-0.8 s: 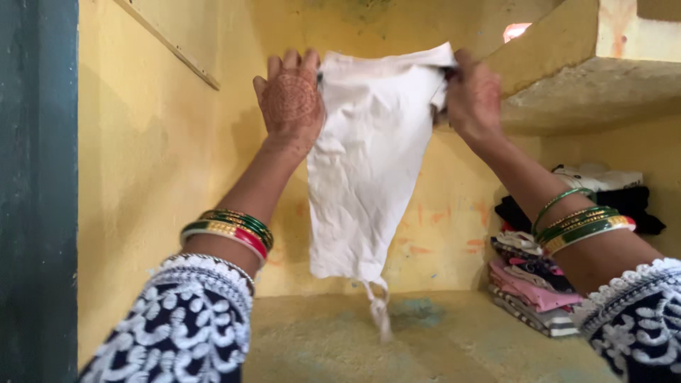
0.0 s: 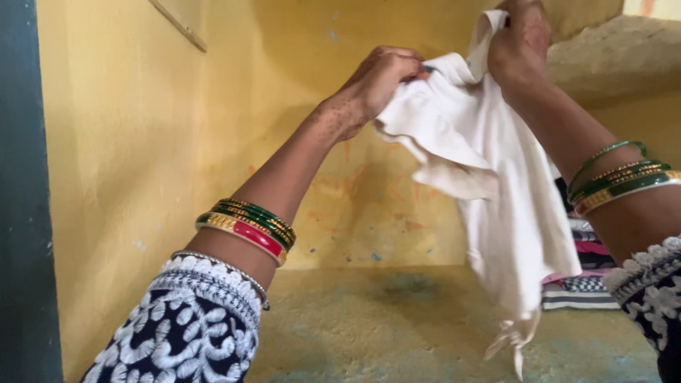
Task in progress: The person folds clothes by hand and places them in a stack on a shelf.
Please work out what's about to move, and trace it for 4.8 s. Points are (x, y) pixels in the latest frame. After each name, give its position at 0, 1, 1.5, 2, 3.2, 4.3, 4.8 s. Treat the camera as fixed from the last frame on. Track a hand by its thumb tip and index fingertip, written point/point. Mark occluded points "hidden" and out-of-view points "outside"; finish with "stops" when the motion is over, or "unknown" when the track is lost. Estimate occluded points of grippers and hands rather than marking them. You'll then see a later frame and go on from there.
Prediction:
white top with ties: (500, 181) (344, 324) (364, 337) (357, 320) (360, 333) (359, 322) (366, 328)
left hand: (418, 63)/(419, 87) (254, 288)/(225, 298) (311, 324)/(303, 331) (319, 331)/(314, 305) (313, 298)/(308, 283) (290, 246)/(284, 241) (319, 266)/(321, 255)
right hand: (505, 26)/(498, 10) (307, 214)/(294, 193) (319, 313)/(330, 316) (335, 336)/(337, 309) (417, 305)/(416, 298) (410, 273)/(407, 274) (407, 268)/(403, 274)

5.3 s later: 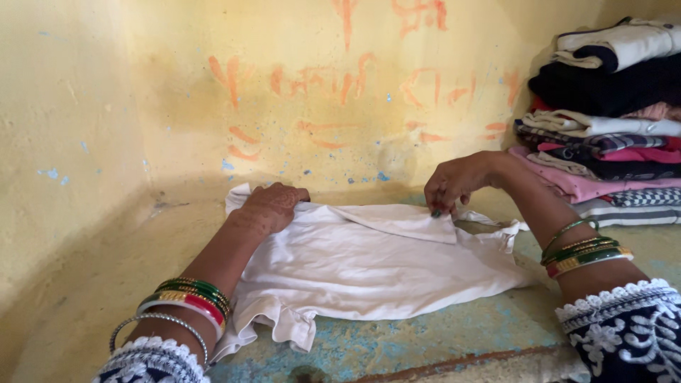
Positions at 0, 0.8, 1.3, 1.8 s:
left hand: (285, 208)/(306, 203) (310, 180)/(301, 175) (260, 187)/(271, 180) (263, 190)/(272, 174)
right hand: (447, 212)/(438, 215) (451, 165)/(440, 166) (454, 163)/(444, 165) (433, 172)/(433, 153)

